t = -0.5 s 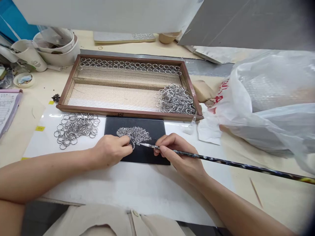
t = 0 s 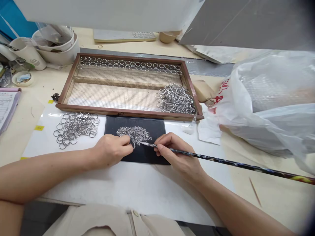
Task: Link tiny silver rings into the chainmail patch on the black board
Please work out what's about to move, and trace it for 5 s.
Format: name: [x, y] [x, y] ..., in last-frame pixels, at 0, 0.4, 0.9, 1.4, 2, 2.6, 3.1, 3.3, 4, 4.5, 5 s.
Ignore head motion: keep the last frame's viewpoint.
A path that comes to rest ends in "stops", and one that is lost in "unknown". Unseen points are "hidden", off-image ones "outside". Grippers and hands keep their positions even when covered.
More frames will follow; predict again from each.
long dark patterned picker pencil: [229, 163] [217, 158] [217, 160] [218, 161] [229, 162] [225, 161] [227, 161] [227, 161] [216, 160] [217, 161] [219, 162]

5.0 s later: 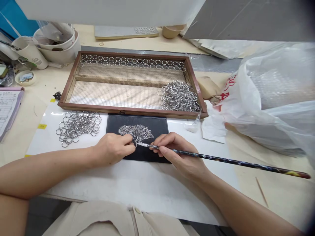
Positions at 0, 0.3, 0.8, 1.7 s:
long dark patterned picker pencil: [224, 160] [237, 159] [234, 161] [219, 158]

